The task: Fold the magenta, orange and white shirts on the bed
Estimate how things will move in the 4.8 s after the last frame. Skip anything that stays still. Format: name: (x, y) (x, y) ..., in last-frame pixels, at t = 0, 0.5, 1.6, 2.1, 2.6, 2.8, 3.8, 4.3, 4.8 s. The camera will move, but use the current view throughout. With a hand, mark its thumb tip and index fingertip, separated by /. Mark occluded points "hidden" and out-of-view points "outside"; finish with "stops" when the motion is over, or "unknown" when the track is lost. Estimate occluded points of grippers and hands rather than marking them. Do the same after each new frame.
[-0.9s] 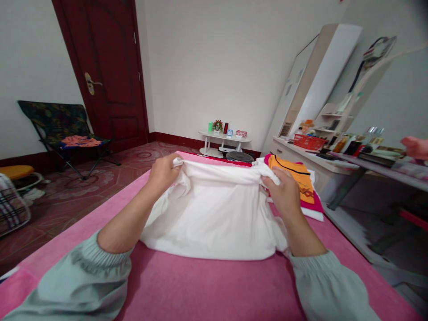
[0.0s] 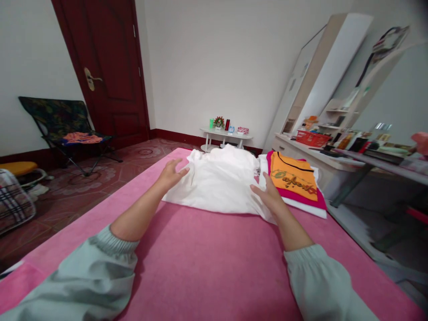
white T-shirt with colorful print: (219, 183) (219, 185) (222, 178) (217, 233) (217, 214) (217, 214) (223, 206) (219, 207) (216, 208)
left hand: (189, 168)/(183, 159) (196, 195)/(191, 184) (156, 166)/(153, 163) (125, 221)/(131, 209) (179, 208)/(181, 201) (217, 190)/(214, 181) unknown
right hand: (251, 185)/(261, 173) (257, 201)/(256, 197) (287, 195)/(283, 192) (310, 262)/(301, 235) unknown

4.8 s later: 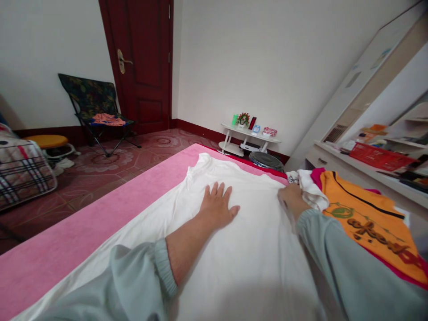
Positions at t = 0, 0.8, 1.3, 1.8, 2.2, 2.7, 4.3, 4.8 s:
white T-shirt with colorful print: (234, 243) (227, 240) (227, 239) (231, 238) (238, 241) (225, 251) hidden (231, 237)
left hand: (240, 206)/(231, 187) (216, 178)/(211, 170) (211, 166)/(212, 167) (238, 175)/(237, 175) (249, 182)/(244, 176) (223, 211)/(222, 192) unknown

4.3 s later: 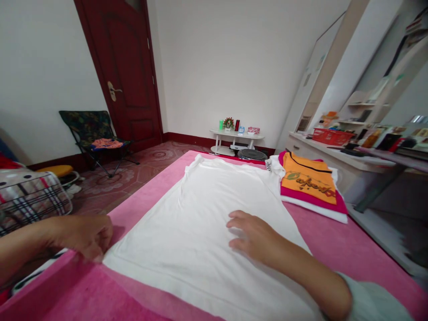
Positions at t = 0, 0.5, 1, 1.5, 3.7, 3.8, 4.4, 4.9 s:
white T-shirt with colorful print: hidden (225, 208) (228, 209) (244, 210) (231, 211) (230, 206) (235, 213) (237, 212)
right hand: (233, 243)/(227, 228) (192, 229)/(190, 213) (192, 223)/(192, 211) (194, 224)/(194, 213) (232, 179)/(231, 176) (233, 179)/(234, 175) (239, 175)/(239, 173) (237, 171)/(240, 171)

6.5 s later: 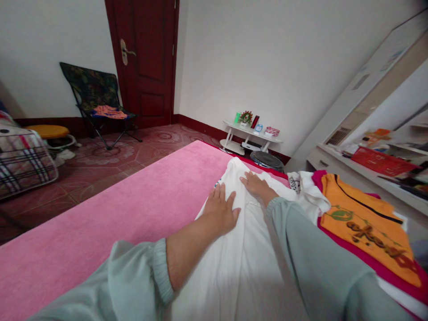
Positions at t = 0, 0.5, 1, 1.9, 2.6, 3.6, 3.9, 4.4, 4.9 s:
white T-shirt with colorful print: (244, 239) (245, 248) (238, 282) outside outside outside outside (261, 269) (261, 273)
left hand: (240, 208)/(235, 192) (240, 207)/(235, 192) (227, 214)/(233, 201) outside/(215, 304) unknown
right hand: (242, 178)/(245, 173) (241, 189)/(245, 178) (242, 255)/(226, 233) (249, 313)/outside outside outside outside outside (286, 239)/(279, 225)

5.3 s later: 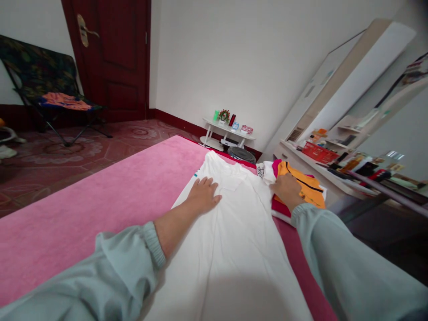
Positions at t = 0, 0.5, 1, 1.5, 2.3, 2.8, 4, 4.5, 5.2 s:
white T-shirt with colorful print: (231, 230) (229, 232) (219, 240) (215, 233) (221, 226) (217, 226) (212, 239) (210, 231) (215, 221)
left hand: (221, 196)/(218, 184) (221, 195)/(217, 185) (219, 195)/(219, 185) (217, 195)/(218, 188) (228, 182)/(223, 178) (221, 166)/(218, 164) outside/(210, 310) (179, 317)/outside (223, 168)/(216, 159)
right hand: (273, 181)/(280, 179) (255, 161)/(256, 159) (263, 260)/(271, 259) outside/(233, 311) (211, 318)/(200, 287) outside/(200, 307) outside outside/(197, 269) (189, 311)/(190, 264)

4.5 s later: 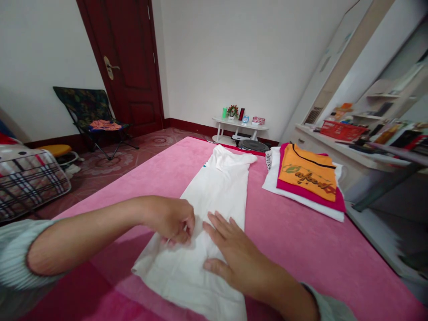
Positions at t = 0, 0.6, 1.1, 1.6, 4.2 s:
white T-shirt with colorful print: (214, 203) (225, 204) (228, 201) (225, 193) (232, 207)
left hand: (189, 245)/(189, 251) (228, 158)/(221, 151) (238, 171)/(246, 168) (217, 155)/(216, 150) (247, 177)/(247, 172)
right hand: (204, 265)/(203, 226) (201, 254)/(200, 225) (206, 239)/(199, 227) (221, 202)/(219, 196) (251, 156)/(251, 157)

